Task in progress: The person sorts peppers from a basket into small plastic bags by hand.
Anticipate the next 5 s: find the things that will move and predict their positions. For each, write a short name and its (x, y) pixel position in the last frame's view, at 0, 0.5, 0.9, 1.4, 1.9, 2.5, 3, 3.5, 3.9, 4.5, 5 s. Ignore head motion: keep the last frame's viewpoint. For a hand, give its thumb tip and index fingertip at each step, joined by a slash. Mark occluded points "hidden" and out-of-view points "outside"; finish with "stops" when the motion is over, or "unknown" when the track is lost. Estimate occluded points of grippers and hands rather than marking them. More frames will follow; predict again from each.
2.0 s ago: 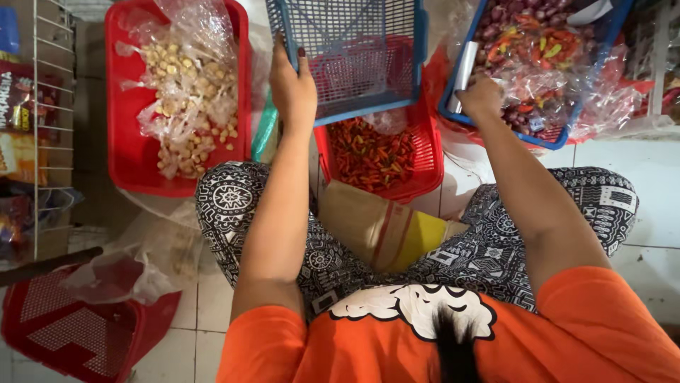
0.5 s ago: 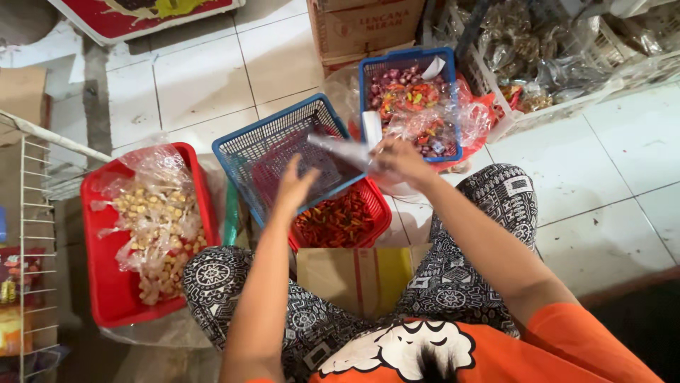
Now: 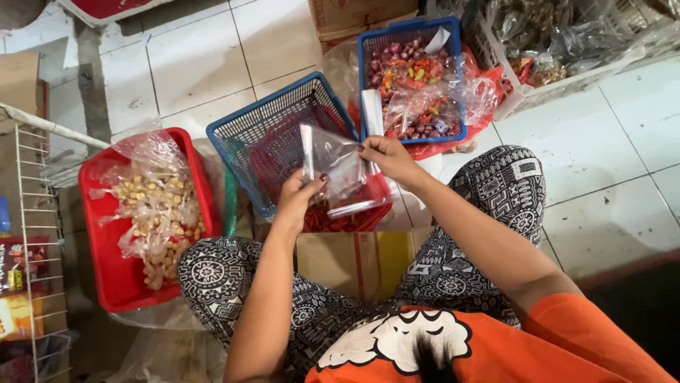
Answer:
clear plastic bag: (342, 170) (337, 158) (357, 209) (367, 202) (367, 192) (319, 185) (305, 174) (307, 174) (346, 195) (346, 190) (353, 203)
left hand: (321, 179)/(320, 175) (311, 172)/(311, 179) (351, 195)/(355, 188) (348, 197)/(356, 175) (338, 185)/(344, 168) (293, 163)/(292, 159) (230, 163)/(231, 164) (265, 160)/(236, 151) (337, 175)/(334, 174) (324, 164)/(331, 168) (331, 165)/(344, 169)
right hand: (360, 151)/(362, 158) (368, 157)/(369, 150) (349, 186)/(341, 165) (358, 177)/(343, 157) (374, 153)/(366, 142) (353, 187)/(346, 178) (365, 157)/(362, 153) (364, 161)/(356, 154) (350, 174)/(346, 164) (336, 162)/(332, 155) (324, 150)/(325, 137)

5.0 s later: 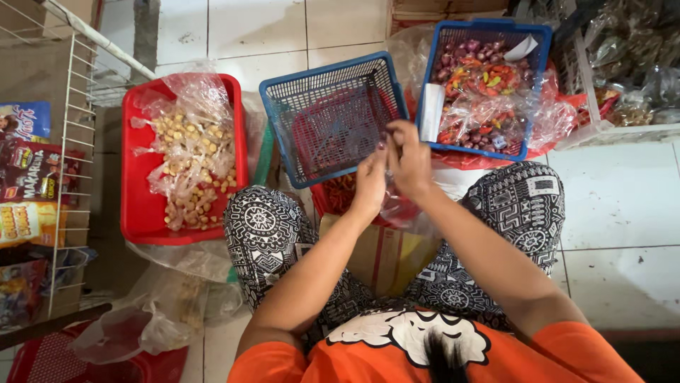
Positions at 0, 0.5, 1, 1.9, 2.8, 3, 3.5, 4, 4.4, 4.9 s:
clear plastic bag: (398, 197) (401, 176) (379, 212) (380, 188) (382, 146) (382, 141) (383, 159) (355, 169) (364, 188) (376, 207)
left hand: (383, 153)/(395, 159) (388, 162)/(396, 164) (388, 160)/(394, 169) (395, 165)/(394, 166) (381, 148)/(376, 151) (396, 162)/(387, 153) (380, 157)/(379, 149) (373, 162)/(369, 164) (368, 161)/(359, 154) (293, 125)/(279, 119)
right hand: (388, 136)/(393, 123) (375, 162)/(376, 154) (376, 162)/(373, 151) (399, 142)/(398, 129) (407, 143)/(407, 136) (412, 136)/(407, 131) (400, 157)/(398, 145) (411, 150)/(406, 139) (397, 177)/(395, 169) (401, 196)/(399, 183)

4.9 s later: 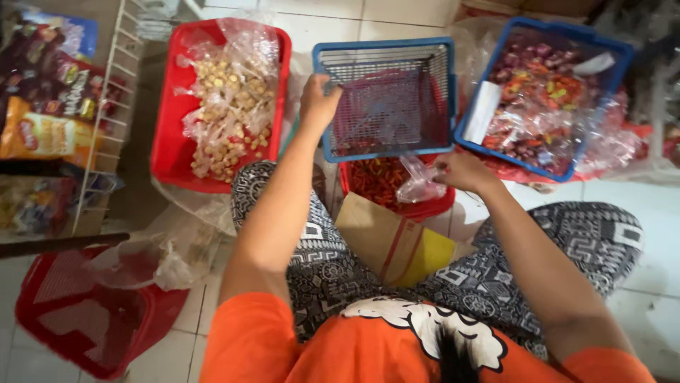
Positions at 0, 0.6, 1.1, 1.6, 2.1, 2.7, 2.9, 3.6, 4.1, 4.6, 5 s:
clear plastic bag: (420, 181) (416, 198) (408, 191) (380, 196) stops
shallow blue mesh basket: (387, 99) (408, 212) stops
red tray of candlenuts: (221, 104) (263, 113) (283, 110) (305, 103) (321, 142) (325, 141) (320, 135) (289, 186) (234, 262) (205, 325) (191, 340)
left hand: (347, 83)/(335, 73) (271, 154)/(244, 159) (279, 164)/(279, 167) (313, 159)/(298, 172) (320, 161)/(301, 183) (286, 168)/(273, 170) (282, 167)/(262, 166) (223, 240)/(213, 239) (221, 374)/(206, 352) outside outside
right hand: (436, 180)/(436, 167) (424, 177)/(424, 166) (449, 179)/(446, 170) (395, 152)/(390, 150) (367, 152)/(361, 153) (361, 162)/(359, 155) (368, 153)/(365, 153) (386, 171)/(382, 178) (307, 225)/(296, 225) (265, 265)/(248, 256) (282, 290)/(266, 285)

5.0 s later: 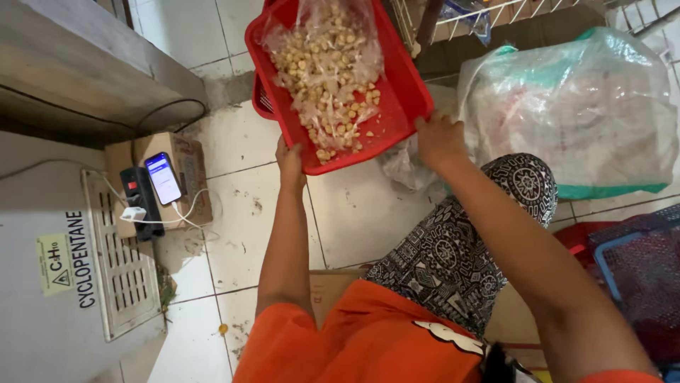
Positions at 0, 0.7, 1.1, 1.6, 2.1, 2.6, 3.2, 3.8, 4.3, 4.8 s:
shallow blue mesh basket: (643, 282) (643, 282) (643, 282) (643, 282) (643, 282) (643, 282) (643, 282) outside outside outside
red tray of candlenuts: (338, 80) (359, 60) (366, 58) (324, 77) (313, 89) (448, 118) stops
left hand: (301, 147)/(292, 126) (284, 103)/(302, 98) (271, 97)/(296, 91) (300, 168)/(310, 158) (347, 191)/(350, 181) (459, 162)/(455, 123) outside outside outside outside
right hand: (426, 144)/(422, 122) (411, 137)/(410, 133) (413, 140)/(410, 134) (384, 154)/(382, 155) (378, 161)/(370, 141) outside outside outside outside outside

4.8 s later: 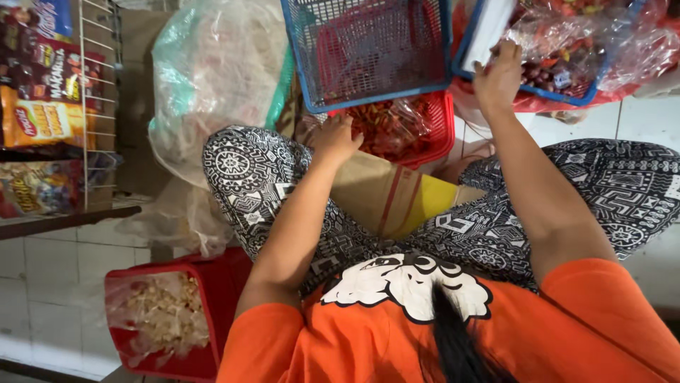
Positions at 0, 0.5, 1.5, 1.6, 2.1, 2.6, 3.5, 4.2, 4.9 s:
clear plastic bag: (407, 122) (397, 128) (374, 90) (359, 96) (361, 67) (358, 66) (362, 67) (376, 46) (404, 88)
shallow blue mesh basket: (367, 43) (333, 56) stops
folded stack of plastic bags: (489, 32) (479, 43) stops
handful of red chili peppers: hidden hidden hidden hidden hidden hidden hidden (437, 109) (414, 84)
left hand: (362, 137)/(349, 116) (365, 145)/(353, 116) (366, 94)/(362, 94) (370, 92)/(362, 83) (346, 56)/(353, 49) (368, 69)/(355, 52) (370, 64)/(359, 41) (391, 43)/(382, 30) (392, 66)/(401, 66)
right hand: (480, 62)/(489, 55) (391, 154)/(391, 143) (390, 108)/(392, 75) (379, 103)/(380, 71) (389, 48)/(391, 27) (392, 161)/(385, 149) (394, 172)/(378, 159) (437, 94)/(430, 88) (428, 71)/(411, 62)

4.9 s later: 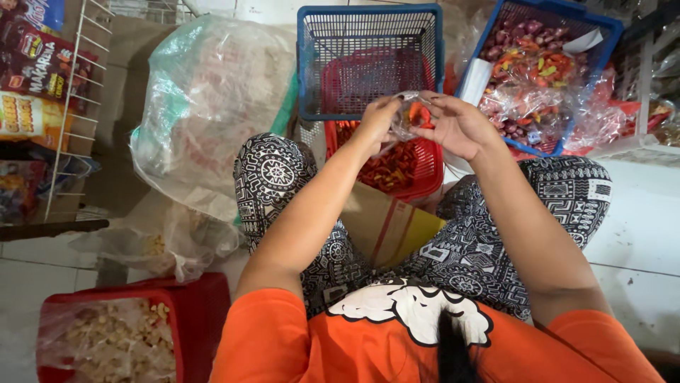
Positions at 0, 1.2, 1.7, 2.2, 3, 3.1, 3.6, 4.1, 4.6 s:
clear plastic bag: (410, 117) (394, 97) (388, 95) (383, 88) (383, 93) (384, 93) (378, 92) (376, 90) (372, 64)
handful of red chili peppers: (419, 114) hidden (376, 95) (373, 86) (374, 95) (374, 96) hidden hidden hidden
left hand: (398, 100)/(405, 101) (374, 80)/(378, 77) (366, 94)/(367, 89) (361, 85)/(365, 84) (363, 88)/(365, 86) (363, 87)/(366, 86) (359, 89)/(360, 85) (356, 85)/(357, 83) (350, 61)/(352, 57)
right hand: (437, 100)/(421, 93) (413, 156)/(410, 142) (392, 195)/(380, 181) (386, 194)/(376, 179) (404, 198)/(396, 181) (403, 194)/(395, 179) (413, 193)/(406, 183) (408, 179)/(398, 169) (423, 118)/(417, 106)

